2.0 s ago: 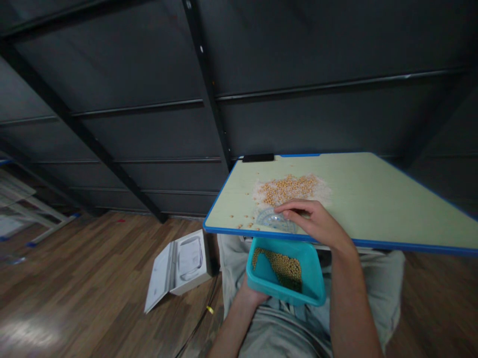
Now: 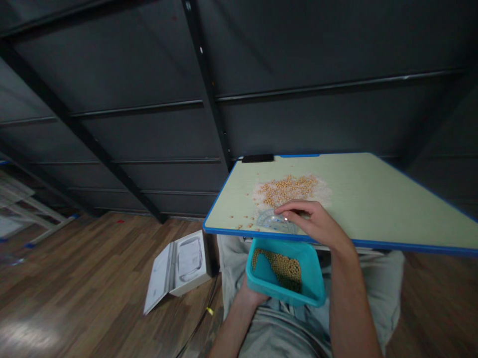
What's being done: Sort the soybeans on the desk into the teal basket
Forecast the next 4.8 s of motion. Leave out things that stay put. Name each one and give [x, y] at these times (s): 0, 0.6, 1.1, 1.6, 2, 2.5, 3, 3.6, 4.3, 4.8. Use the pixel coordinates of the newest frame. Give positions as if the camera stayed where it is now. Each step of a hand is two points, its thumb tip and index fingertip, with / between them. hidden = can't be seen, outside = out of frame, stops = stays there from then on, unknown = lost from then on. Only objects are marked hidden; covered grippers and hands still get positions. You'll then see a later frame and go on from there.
clear plastic scraper: [275, 221] [274, 223] [276, 218] [286, 203] [286, 204] [283, 207] [279, 213] stops
right hand: [283, 214]/[274, 215] [282, 217]/[274, 218] [284, 211]/[274, 212] [295, 197]/[286, 194] [294, 197]/[287, 194] [291, 200]/[283, 198] [287, 206]/[278, 206] stops

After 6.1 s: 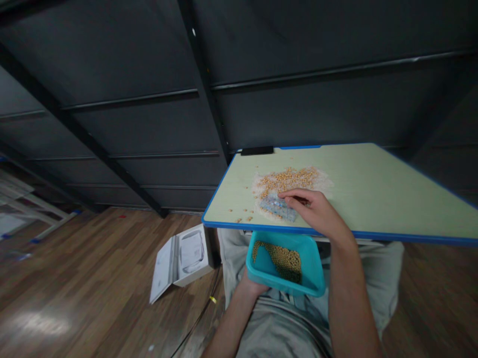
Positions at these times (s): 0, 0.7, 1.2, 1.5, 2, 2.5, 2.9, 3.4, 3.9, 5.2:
clear plastic scraper: [279, 207] [278, 208] [282, 203] [281, 204] [275, 211] [275, 210] [283, 200] [284, 200] [285, 199] [276, 209]
right hand: [285, 199]/[277, 199] [286, 200]/[278, 200] [287, 198]/[279, 194] [286, 198]/[279, 195] [281, 208]/[272, 205] [282, 206]/[272, 204] [291, 194]/[281, 192] [290, 195]/[280, 194] [291, 193]/[282, 191] [284, 204]/[276, 204]

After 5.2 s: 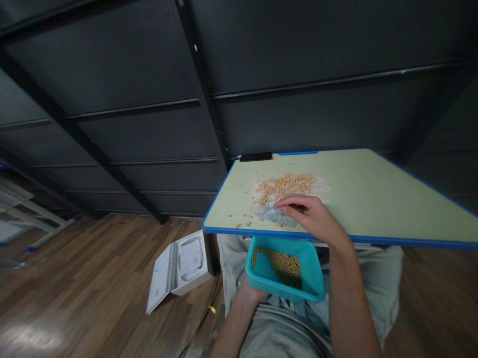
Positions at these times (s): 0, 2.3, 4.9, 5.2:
clear plastic scraper: [276, 214] [272, 222] [277, 209] [273, 202]
right hand: [283, 209]/[275, 209] [280, 216]/[272, 217] [284, 206]/[274, 204] [282, 200]/[270, 195]

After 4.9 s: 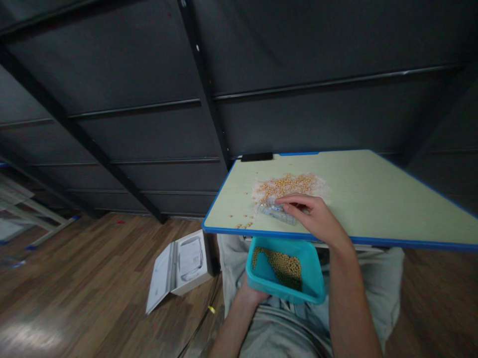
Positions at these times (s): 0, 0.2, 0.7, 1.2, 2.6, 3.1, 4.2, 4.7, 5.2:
teal plastic basket: [285, 270] [285, 270] [276, 269] hidden [244, 262] [244, 261] [252, 263] [255, 263] [258, 264]
clear plastic scraper: [277, 210] [274, 203] [252, 202] [248, 203] [245, 212] [240, 219] [249, 210] [217, 215] [255, 197]
left hand: [268, 249]/[284, 249] [266, 251]/[279, 253] [262, 243]/[272, 242] unknown
right hand: [284, 207]/[275, 204] [283, 200]/[271, 196] [265, 206]/[250, 196] [259, 208]/[245, 197] [254, 211]/[242, 205] [251, 215]/[237, 211] [258, 208]/[244, 203] [227, 213]/[211, 209] [272, 200]/[260, 193]

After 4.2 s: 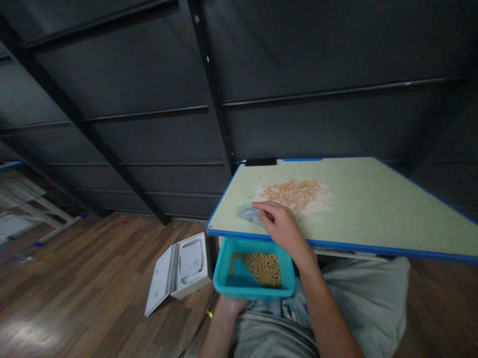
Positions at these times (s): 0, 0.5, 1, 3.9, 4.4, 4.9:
teal plastic basket: [254, 267] [257, 268] [260, 268] hidden [280, 268] [280, 268]
clear plastic scraper: [252, 214] [221, 218] [259, 201] [294, 205] [291, 209] [287, 208]
right hand: [261, 212]/[248, 207] [230, 216]/[215, 212] [276, 205]/[263, 198] [304, 202]/[297, 198] [301, 204]/[294, 202] [298, 204]/[292, 203]

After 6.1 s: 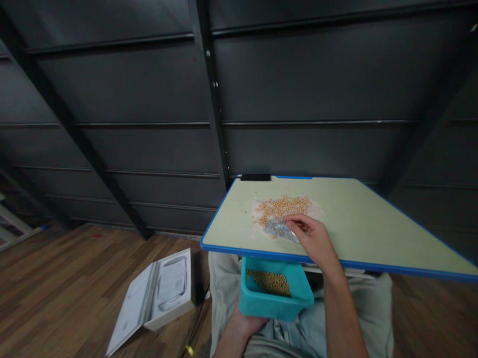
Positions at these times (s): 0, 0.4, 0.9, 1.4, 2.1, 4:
right hand: [288, 222]/[283, 222] [288, 222]/[284, 221] [287, 224]/[282, 223] [286, 225]/[281, 224] [283, 230]/[278, 230] [282, 230]/[277, 231]

